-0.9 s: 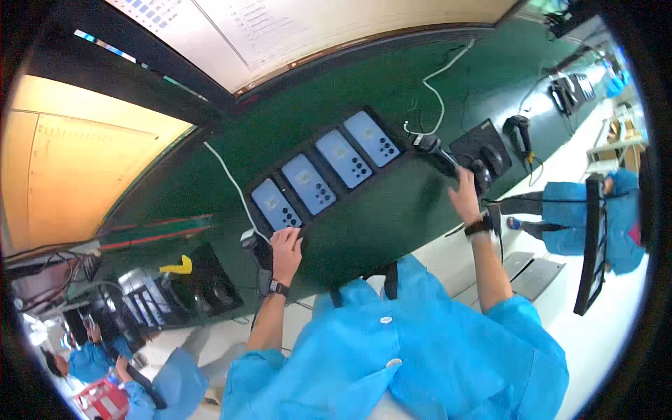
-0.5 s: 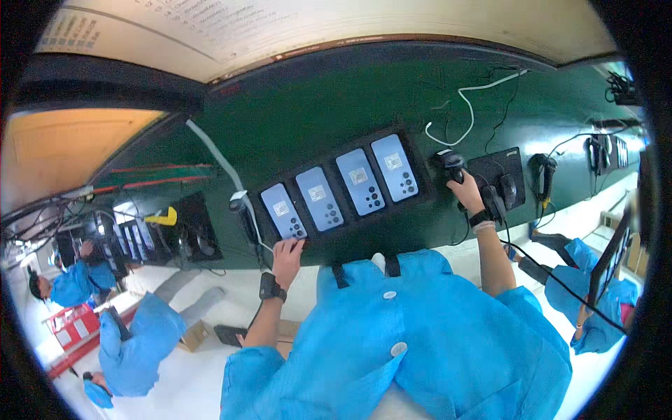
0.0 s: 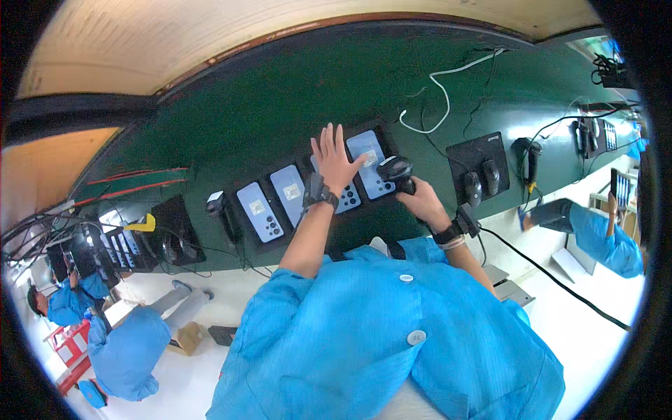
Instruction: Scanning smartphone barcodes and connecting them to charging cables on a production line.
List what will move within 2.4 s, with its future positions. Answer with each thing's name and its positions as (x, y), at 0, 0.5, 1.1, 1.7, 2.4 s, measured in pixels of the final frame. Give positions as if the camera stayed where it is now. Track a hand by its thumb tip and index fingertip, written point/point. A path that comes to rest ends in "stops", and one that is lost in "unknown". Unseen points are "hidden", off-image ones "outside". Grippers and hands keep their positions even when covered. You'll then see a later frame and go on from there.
black handheld barcode scanner: (399, 174) (391, 170) (395, 171) (420, 167) (420, 167)
left hand: (367, 154)/(339, 126) (369, 156)/(343, 127) (373, 160)/(343, 128) (367, 158)/(357, 138) (382, 164)/(380, 150)
right hand: (400, 198)/(404, 189) (390, 189)/(395, 187) (394, 193)/(398, 191) (420, 146)/(432, 135) (428, 143)/(419, 142)

